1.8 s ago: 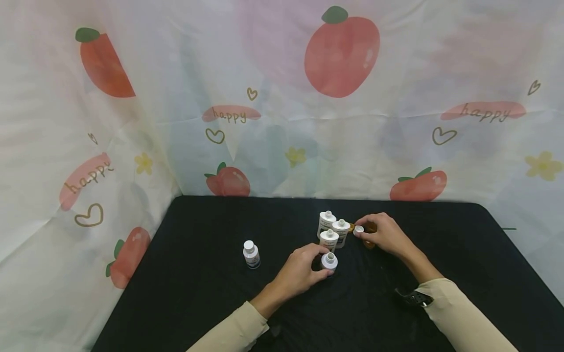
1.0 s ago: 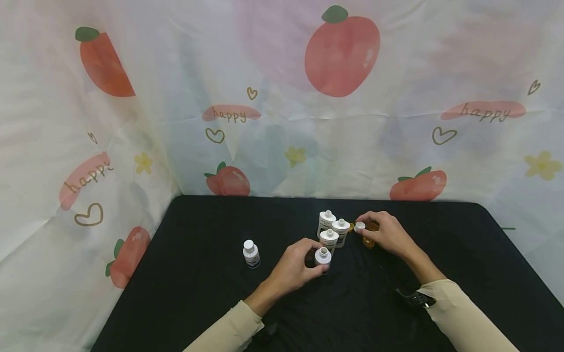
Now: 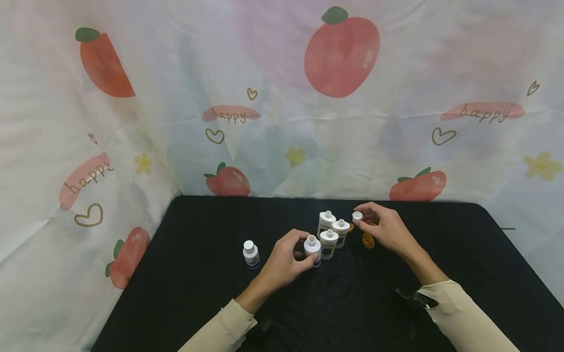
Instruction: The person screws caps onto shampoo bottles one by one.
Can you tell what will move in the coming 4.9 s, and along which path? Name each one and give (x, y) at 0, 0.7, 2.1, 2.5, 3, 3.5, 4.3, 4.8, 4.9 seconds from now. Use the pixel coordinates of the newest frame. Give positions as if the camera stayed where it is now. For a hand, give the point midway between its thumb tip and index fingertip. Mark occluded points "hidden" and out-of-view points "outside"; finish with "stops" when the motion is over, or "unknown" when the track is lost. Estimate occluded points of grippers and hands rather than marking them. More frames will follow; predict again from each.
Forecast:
round white bottle: (313, 249) (304, 237) (298, 229) (299, 229) (303, 228) (308, 229) (309, 232) stops
white screw cap: (357, 217) (352, 211) (335, 211) (331, 212) (326, 212) (323, 211) (316, 215) stops
left hand: (324, 248) (317, 235) (310, 226) (311, 225) (315, 224) (319, 225) (323, 227) stops
right hand: (364, 217) (359, 210) (344, 213) (339, 214) (336, 214) (334, 212) (327, 214) stops

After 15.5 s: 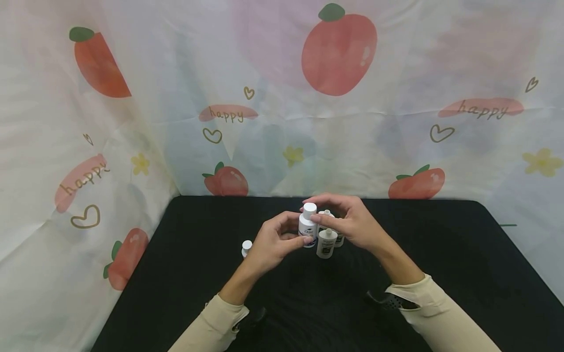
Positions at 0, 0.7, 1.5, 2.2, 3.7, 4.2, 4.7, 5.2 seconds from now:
round white bottle: (308, 228) (308, 226) (307, 227) (305, 224) (300, 231) (295, 237) (288, 241) (281, 243)
white screw cap: (309, 208) (309, 208) (309, 208) (307, 205) (302, 217) (296, 225) (289, 231) (282, 234)
left hand: (320, 229) (319, 227) (320, 228) (317, 224) (312, 227) (307, 234) (300, 238) (293, 240)
right hand: (320, 212) (320, 211) (318, 212) (316, 208) (311, 218) (306, 226) (298, 231) (291, 234)

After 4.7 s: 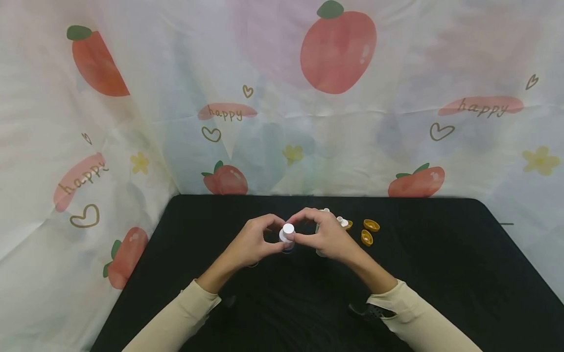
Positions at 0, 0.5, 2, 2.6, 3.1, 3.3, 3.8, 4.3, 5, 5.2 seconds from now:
round white bottle: (287, 240) (280, 242) (268, 249) (269, 252) stops
white screw cap: (288, 230) (281, 233) (267, 240) stops
left hand: (299, 237) (292, 239) (280, 246) (281, 250) (280, 251) (280, 251) (282, 245) (285, 235) (302, 228) (306, 228)
right hand: (297, 230) (290, 233) (278, 240) (279, 243) (279, 244) (279, 244) (284, 240) (300, 231) (329, 220) (337, 217)

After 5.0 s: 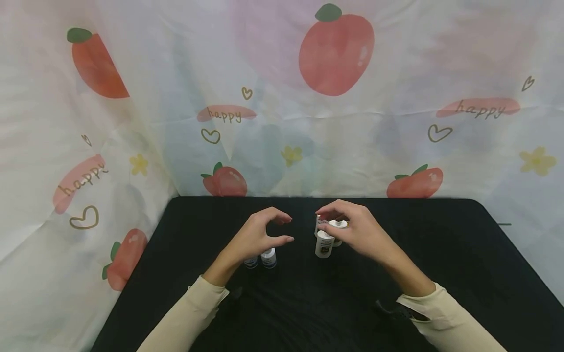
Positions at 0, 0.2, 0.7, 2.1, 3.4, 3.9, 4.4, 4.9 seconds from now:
left hand: (302, 229) (305, 229) (314, 230) (333, 234) (337, 238) (336, 241) (335, 244) (334, 248)
right hand: (328, 221) (336, 217) (350, 217) (371, 230) (373, 235) stops

